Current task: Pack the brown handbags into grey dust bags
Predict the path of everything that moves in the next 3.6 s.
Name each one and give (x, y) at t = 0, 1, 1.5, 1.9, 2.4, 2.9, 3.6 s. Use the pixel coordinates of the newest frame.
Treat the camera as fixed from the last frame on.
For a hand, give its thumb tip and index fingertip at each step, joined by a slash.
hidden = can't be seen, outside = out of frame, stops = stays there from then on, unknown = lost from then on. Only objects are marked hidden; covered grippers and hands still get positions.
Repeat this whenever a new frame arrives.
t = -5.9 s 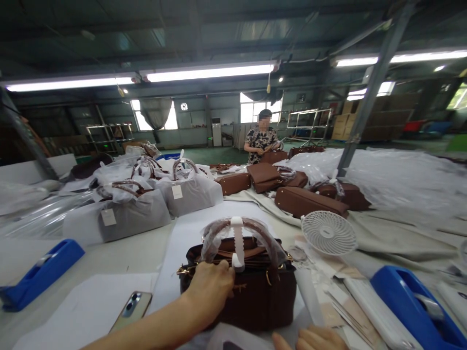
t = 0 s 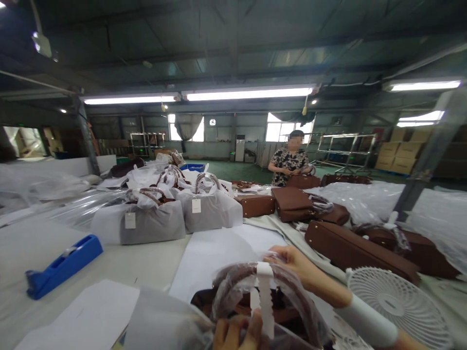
brown handbag with gold dragonfly emblem: (257, 321) (263, 342) (250, 339) (250, 320) (245, 323) (246, 320) (247, 329)
translucent grey dust bag: hidden outside outside outside (244, 349) (244, 341) outside
right hand: (261, 259)/(279, 270) (322, 281)/(302, 269) outside/(248, 322) (242, 337)/(244, 308) (260, 322)/(251, 314) (263, 298)/(256, 304) (274, 329)/(263, 326)

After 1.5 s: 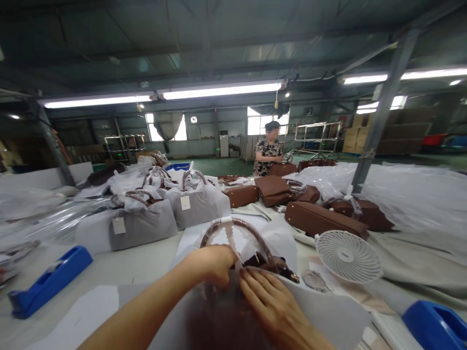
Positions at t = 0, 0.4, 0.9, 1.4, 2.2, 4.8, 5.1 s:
brown handbag with gold dragonfly emblem: (237, 292) (238, 281) (234, 284) (234, 280) (235, 286) (242, 302) (236, 296)
translucent grey dust bag: (237, 316) (235, 305) (234, 301) (233, 294) (236, 300) (245, 323) (233, 314)
left hand: (226, 287)/(234, 274) (238, 245)/(234, 240) (228, 274)/(232, 276) (227, 275)/(233, 275) (233, 282)/(237, 282) (250, 314)/(252, 293) (248, 315)/(250, 294)
right hand: (251, 297)/(234, 279) (232, 295)/(232, 273) (245, 280)/(237, 276) (245, 260)/(241, 267) (255, 281)/(247, 282) unknown

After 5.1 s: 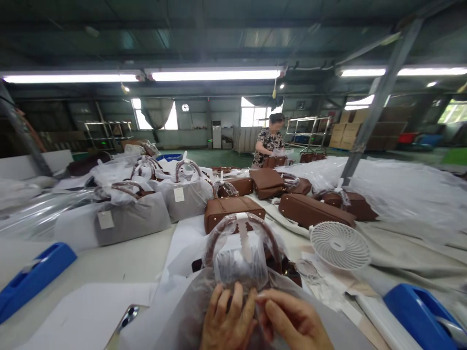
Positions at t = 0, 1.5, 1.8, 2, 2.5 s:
brown handbag with gold dragonfly emblem: (239, 294) (242, 302) stops
translucent grey dust bag: (237, 313) (237, 327) (238, 330) (238, 329) (237, 326)
thin white tag string: (258, 301) (257, 324) (259, 331) (268, 339) (270, 308)
left hand: (254, 313)/(254, 290) (240, 312)/(246, 309) (247, 315)/(244, 312) (254, 323)/(241, 320) (241, 312)/(246, 307)
right hand: (265, 299)/(249, 299) (258, 326)/(255, 344) unknown

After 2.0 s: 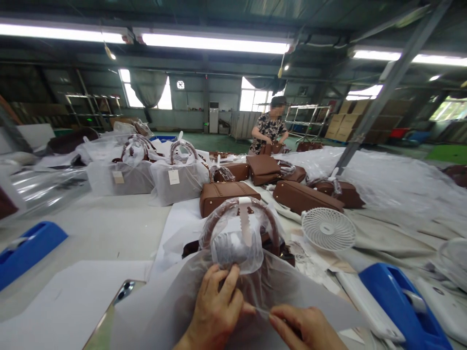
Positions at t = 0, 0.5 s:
thin white tag string: (263, 311) (268, 286)
left hand: (251, 298)/(238, 295) (238, 289)/(242, 284)
right hand: (268, 312)/(278, 342) (269, 289)/(264, 291)

